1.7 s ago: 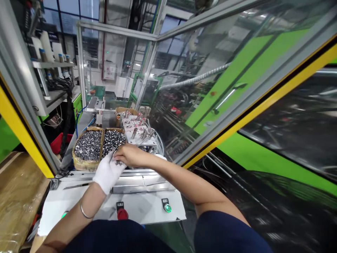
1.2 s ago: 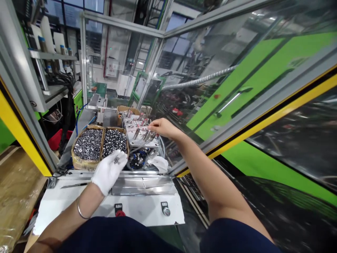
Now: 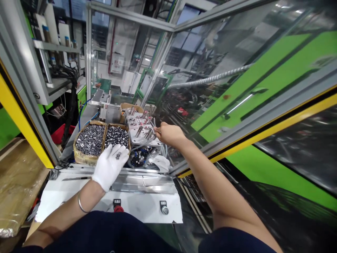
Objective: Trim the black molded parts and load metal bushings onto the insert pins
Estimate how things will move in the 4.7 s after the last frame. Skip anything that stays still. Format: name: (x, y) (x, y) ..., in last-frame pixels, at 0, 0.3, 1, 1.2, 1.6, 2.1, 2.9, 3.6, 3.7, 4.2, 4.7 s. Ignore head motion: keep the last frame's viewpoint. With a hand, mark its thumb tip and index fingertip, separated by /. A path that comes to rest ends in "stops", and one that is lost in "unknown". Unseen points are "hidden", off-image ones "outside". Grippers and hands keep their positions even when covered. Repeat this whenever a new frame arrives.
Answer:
handful of metal bushings: (118, 155) (122, 154) (114, 154) (112, 155) (111, 154) (111, 153) (108, 150) hidden hidden hidden hidden
left hand: (112, 146)/(118, 145) (111, 143)/(122, 144) (123, 152)/(124, 147) (122, 152)/(124, 147) (121, 154)/(121, 147) (113, 147)/(115, 143) (104, 143)/(111, 140) (101, 137)/(99, 126) (100, 138)/(98, 127) (97, 139)/(95, 128) (100, 138)/(97, 130)
right hand: (155, 130)/(157, 132) (134, 146)/(130, 145) (143, 116)/(139, 117) (150, 113)/(148, 113) (148, 115)/(146, 115) (148, 111)/(147, 111) (145, 111)/(144, 112) (135, 108)/(131, 109) (138, 106)/(135, 108) (133, 110)/(130, 110) (115, 151)/(110, 146)

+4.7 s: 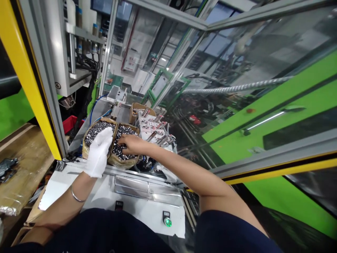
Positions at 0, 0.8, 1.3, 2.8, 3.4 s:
handful of metal bushings: (121, 145) (126, 140) hidden (125, 141) (126, 145)
left hand: (112, 138)/(109, 128) (125, 135)/(127, 133) unknown
right hand: (124, 152)/(118, 146) (131, 133)/(128, 135) (132, 143)/(129, 146) (128, 138)/(126, 139) (150, 119)/(151, 119)

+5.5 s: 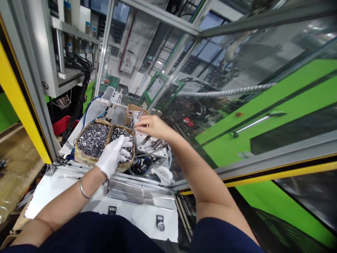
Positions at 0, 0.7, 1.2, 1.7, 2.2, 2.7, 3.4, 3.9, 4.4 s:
handful of metal bushings: hidden (109, 145) (107, 145) (107, 145) (108, 144) (111, 145) (116, 147) (123, 147) hidden
right hand: (135, 130)/(133, 132) (151, 128)/(147, 127) (152, 125)/(148, 128) (129, 146)/(127, 148) (128, 142)/(124, 144) (155, 132)/(153, 131) (154, 133)/(151, 133) (125, 145)/(123, 147) (153, 139)/(154, 140)

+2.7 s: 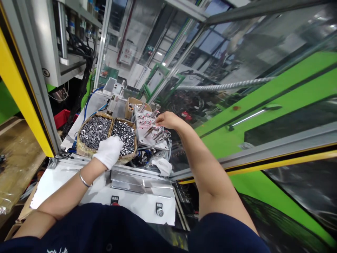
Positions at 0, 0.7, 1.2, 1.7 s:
handful of metal bushings: (114, 139) (120, 141) (127, 140) hidden
right hand: (157, 125)/(155, 124) (157, 127)/(153, 126) (130, 138)/(128, 140) (155, 133)/(156, 133)

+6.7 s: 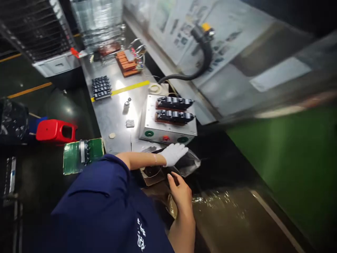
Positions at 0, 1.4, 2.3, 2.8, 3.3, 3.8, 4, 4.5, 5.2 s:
black molded plastic part: (84, 153) (82, 145) (63, 147) (59, 153) (52, 160) (53, 162) (53, 161) (53, 159) (49, 157)
slim metal trimming knife: hidden (88, 156) (53, 150) (49, 154) (55, 145) (51, 148) (52, 149) (42, 159) (44, 152)
left hand: (170, 160)/(174, 156) (74, 154)/(77, 153) (53, 151)/(61, 148) (45, 153)/(49, 148) (42, 158)/(48, 145) (41, 160)/(48, 146) (42, 161)/(49, 146) (41, 156)/(48, 142) (37, 155)/(43, 141)
right hand: (169, 175)/(170, 174) (94, 149)/(96, 153) (56, 145)/(65, 146) (48, 156)/(57, 150) (61, 145)/(65, 140) (55, 144)/(66, 148) (55, 143)/(67, 147) (54, 154)/(68, 157) (53, 150)/(67, 152)

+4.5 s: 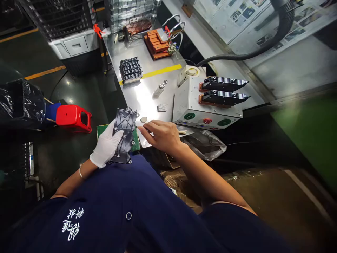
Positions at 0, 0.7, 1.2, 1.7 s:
black molded plastic part: (124, 135) (122, 133) (121, 132) (120, 128)
left hand: (123, 130)/(121, 117) (120, 128)/(118, 114) (120, 128)/(117, 114) (117, 126)/(112, 112)
right hand: (139, 128)/(145, 132) (138, 124)/(144, 128) (137, 126)/(142, 132) (135, 125)/(135, 131)

